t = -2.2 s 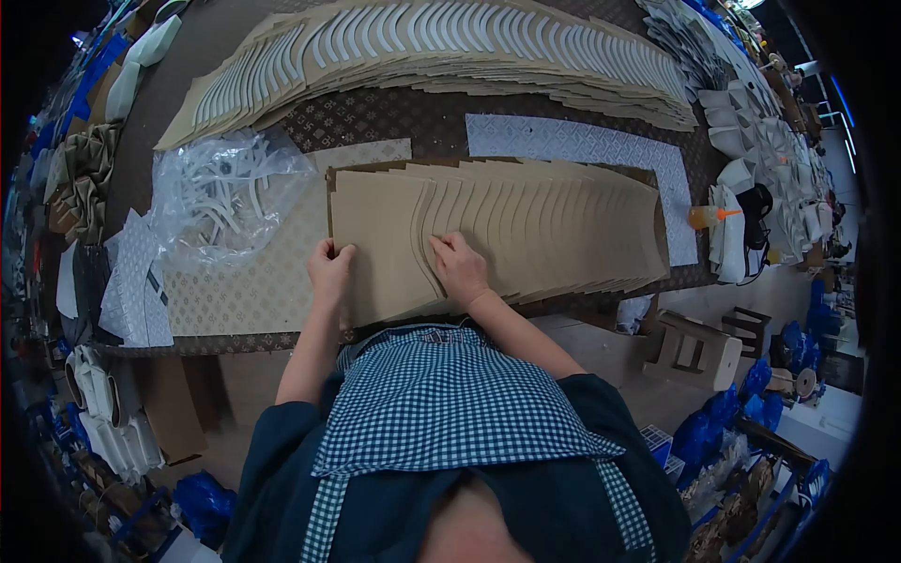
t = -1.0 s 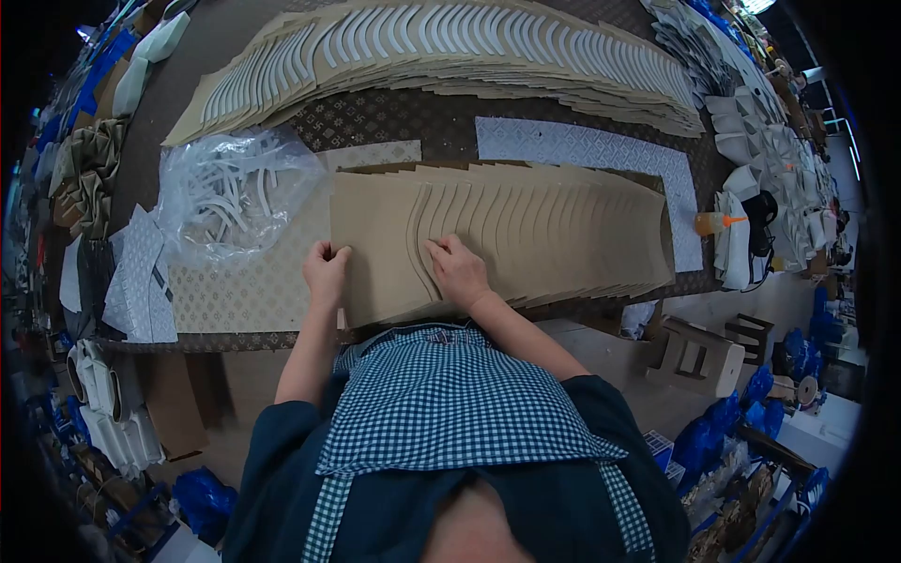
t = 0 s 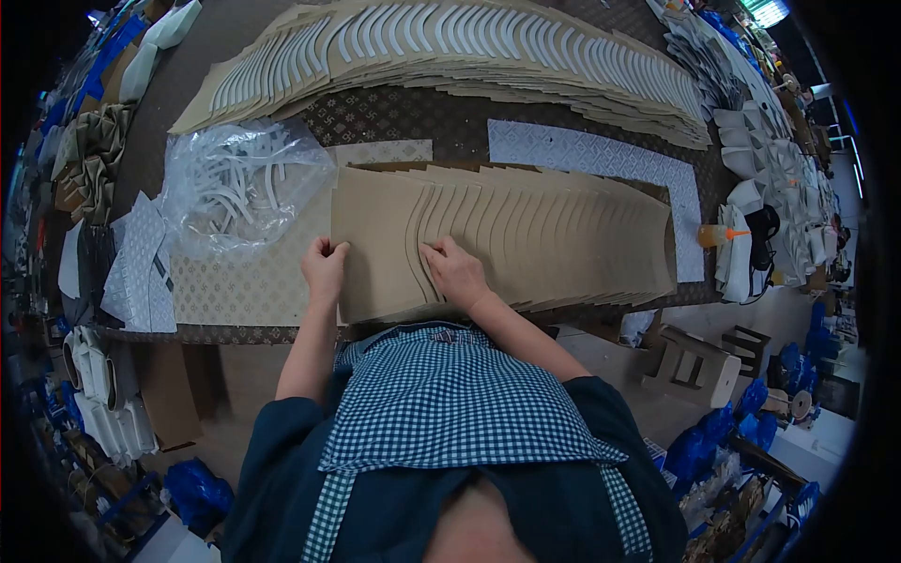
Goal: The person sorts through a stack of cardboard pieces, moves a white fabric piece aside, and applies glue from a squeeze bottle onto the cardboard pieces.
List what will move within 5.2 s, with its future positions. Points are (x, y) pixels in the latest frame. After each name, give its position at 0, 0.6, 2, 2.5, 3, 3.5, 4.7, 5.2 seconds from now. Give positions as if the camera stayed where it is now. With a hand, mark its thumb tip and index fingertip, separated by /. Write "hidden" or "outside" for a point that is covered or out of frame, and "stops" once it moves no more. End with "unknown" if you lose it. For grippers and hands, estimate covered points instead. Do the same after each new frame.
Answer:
fanned stack of tan cardboard pieces: (498, 241) (495, 241) (487, 241) (483, 240) (478, 241) (474, 244) (484, 247) (510, 243)
left hand: (344, 245)/(339, 246) (338, 245)/(333, 246) (324, 245)/(318, 245) (316, 247)/(310, 246) (306, 246)/(304, 246) (341, 242)/(330, 218) (420, 282)/(426, 249) (419, 281)/(425, 246)

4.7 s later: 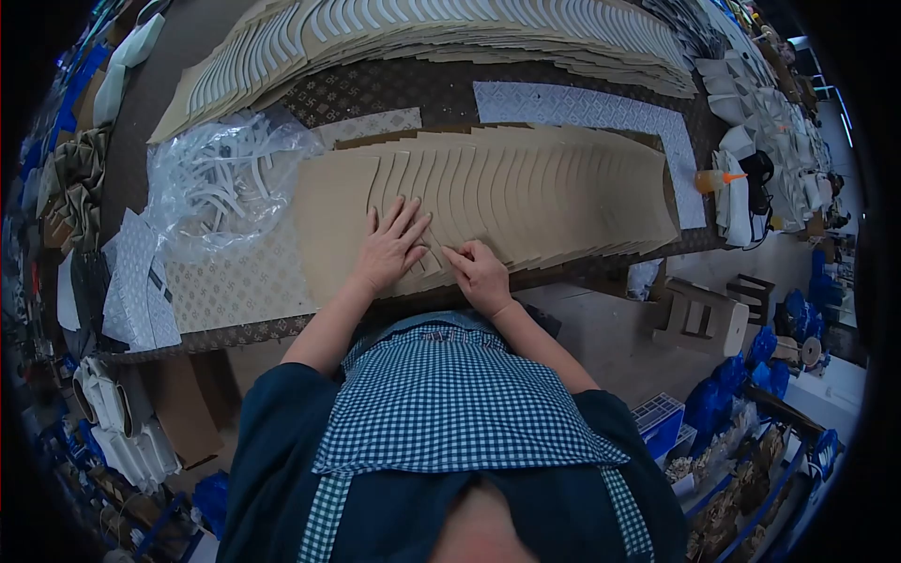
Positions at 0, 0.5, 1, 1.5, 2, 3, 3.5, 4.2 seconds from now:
glue squeeze bottle with orange nozzle: (710, 182) (710, 182) (710, 182) (706, 180) (633, 200) (492, 215) (438, 141) (432, 143)
fanned stack of tan cardboard pieces: (486, 207) (513, 199) (521, 195) (473, 203) stops
left hand: (424, 250)/(427, 215) (424, 249)/(426, 212) (434, 232)/(431, 205) (525, 224)/(519, 199) (637, 223)/(611, 184) (479, 233)/(459, 202) (312, 259)/(300, 245) (328, 253)/(300, 243)
right hand: (457, 267)/(447, 252) (517, 265)/(518, 260) (670, 227)/(668, 227) (702, 172)/(715, 180) (627, 214)/(631, 179) (528, 223)/(511, 183) (448, 149)/(467, 105) (438, 141)/(454, 109)

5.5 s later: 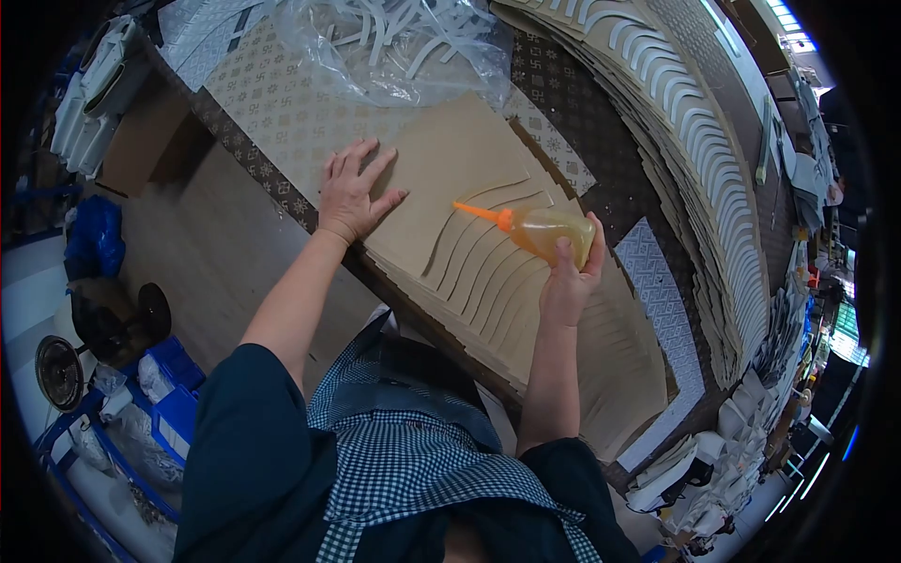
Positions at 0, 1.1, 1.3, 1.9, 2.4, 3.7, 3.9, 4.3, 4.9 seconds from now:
glue squeeze bottle with orange nozzle: (546, 234) (524, 257) (565, 248) (593, 250) (564, 248) (561, 265) (592, 267) (605, 266) (579, 262)
right hand: (560, 239)/(591, 217) (538, 262)/(569, 234) (581, 258)/(608, 241) (605, 260)/(632, 249) (581, 254)/(606, 236) (575, 271)/(601, 252) (603, 275)/(626, 262) (617, 277)/(641, 267) (594, 269)/(618, 253)

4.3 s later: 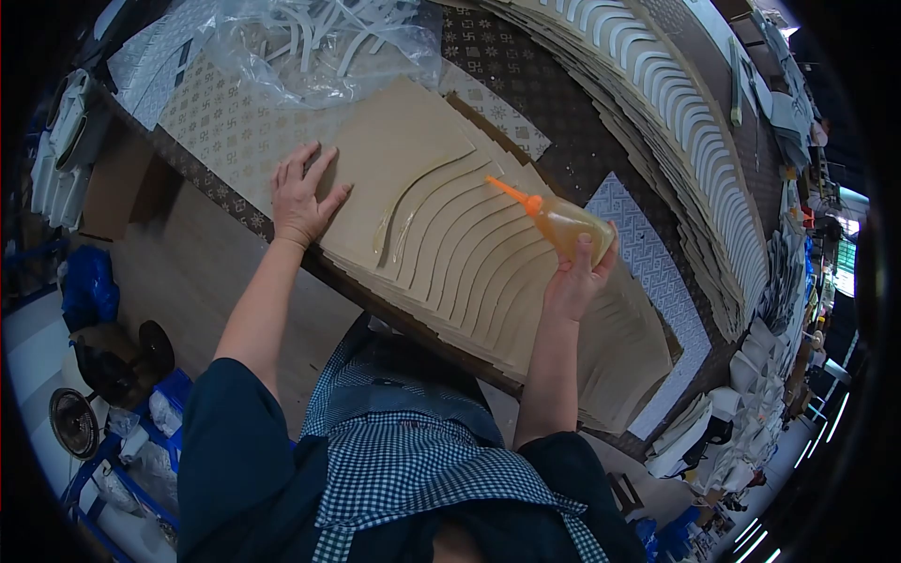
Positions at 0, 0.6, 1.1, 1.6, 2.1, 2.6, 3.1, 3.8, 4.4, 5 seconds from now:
glue squeeze bottle with orange nozzle: (570, 228) (541, 228) (522, 236) (510, 254) (516, 251) (582, 242) (563, 241) (536, 252) (522, 274) (578, 258)
right hand: (584, 237)/(611, 224) (557, 233)/(583, 212) (538, 238)/(561, 211) (523, 255)/(546, 220) (533, 256)/(558, 226) (598, 255)/(623, 239) (578, 248)/(602, 231) (548, 256)/(573, 226) (536, 277)/(557, 243) (591, 269)/(610, 252)

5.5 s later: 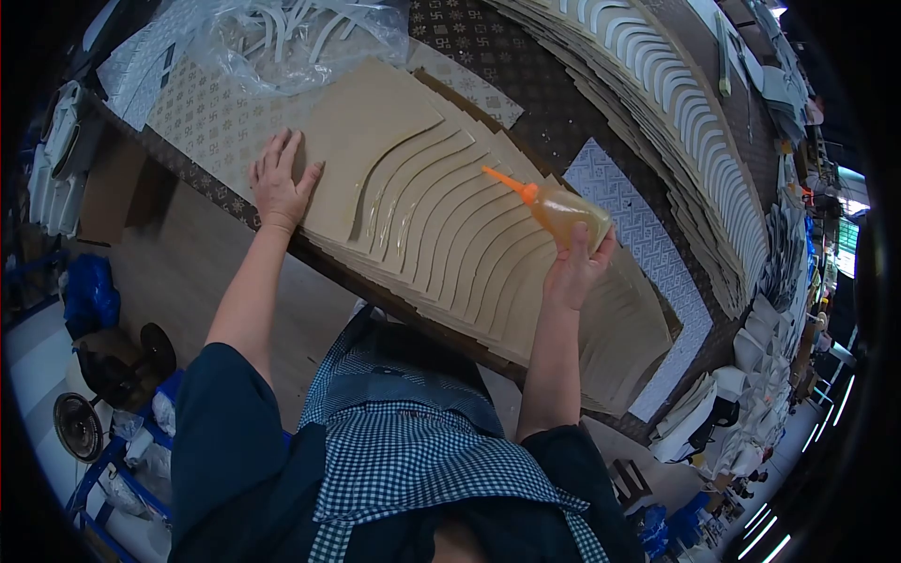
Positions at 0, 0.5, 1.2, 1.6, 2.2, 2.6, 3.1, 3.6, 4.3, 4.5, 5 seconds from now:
glue squeeze bottle with orange nozzle: (567, 215) (539, 217) (514, 236) (508, 253) (572, 229) (580, 227) (549, 229) (532, 240) (523, 260) (535, 244) (588, 238)
right hand: (579, 224)/(603, 213) (554, 222)/(577, 204) (527, 240)/(550, 209) (520, 256)/(541, 221) (586, 238)/(605, 220) (592, 234)/(611, 222) (563, 235)/(583, 215) (546, 243)/(566, 215) (537, 261)/(553, 229) (553, 249)/(572, 224) (604, 246)/(619, 236)

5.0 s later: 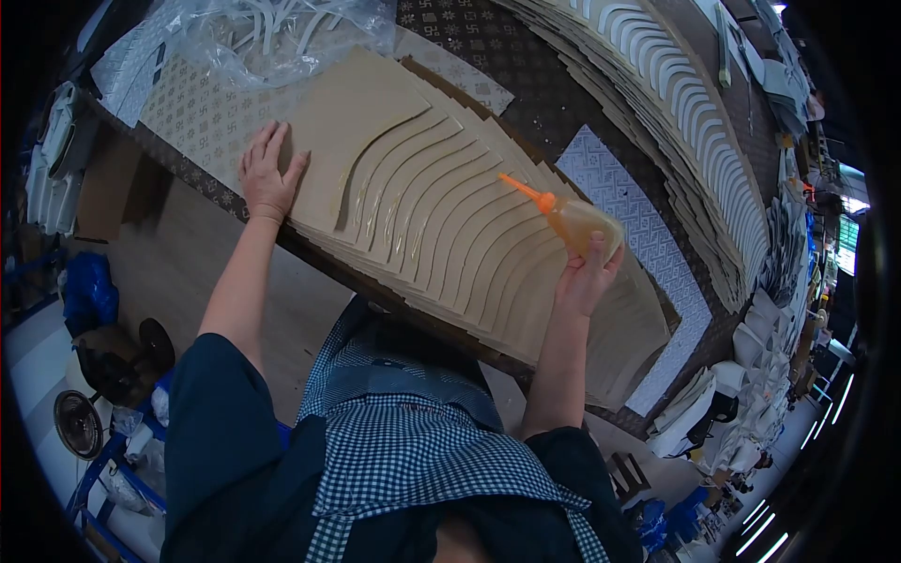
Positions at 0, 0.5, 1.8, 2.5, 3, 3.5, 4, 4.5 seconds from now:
glue squeeze bottle with orange nozzle: (581, 227) (557, 226) (522, 254) (600, 234) (591, 239) (579, 237) (557, 243) (541, 256)
right hand: (597, 235)/(613, 224) (570, 233)/(590, 215) (537, 255)/(554, 223) (610, 244)/(625, 230) (596, 250)/(627, 235) (585, 249)/(614, 229) (563, 253)/(593, 224) (549, 265)/(575, 228)

